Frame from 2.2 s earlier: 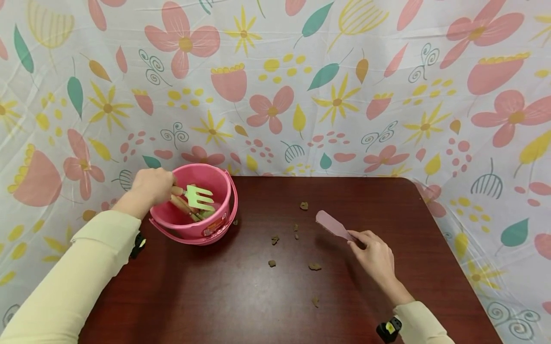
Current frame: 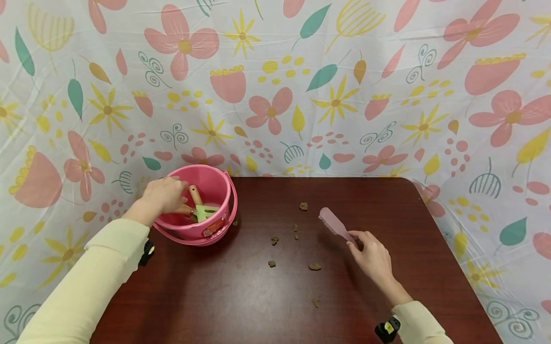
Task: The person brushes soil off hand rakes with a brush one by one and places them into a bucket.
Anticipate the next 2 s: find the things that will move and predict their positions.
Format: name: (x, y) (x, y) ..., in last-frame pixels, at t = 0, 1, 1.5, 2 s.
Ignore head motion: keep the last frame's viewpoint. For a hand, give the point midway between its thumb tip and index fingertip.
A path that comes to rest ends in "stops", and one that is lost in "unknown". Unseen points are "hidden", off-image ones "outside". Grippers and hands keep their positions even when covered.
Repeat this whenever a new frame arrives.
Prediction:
pink cleaning brush: (337, 226) (344, 230) (348, 229) (357, 230)
left hand: (196, 194) (215, 193) (223, 199) (227, 205)
right hand: (358, 238) (365, 242) (366, 242) (375, 242)

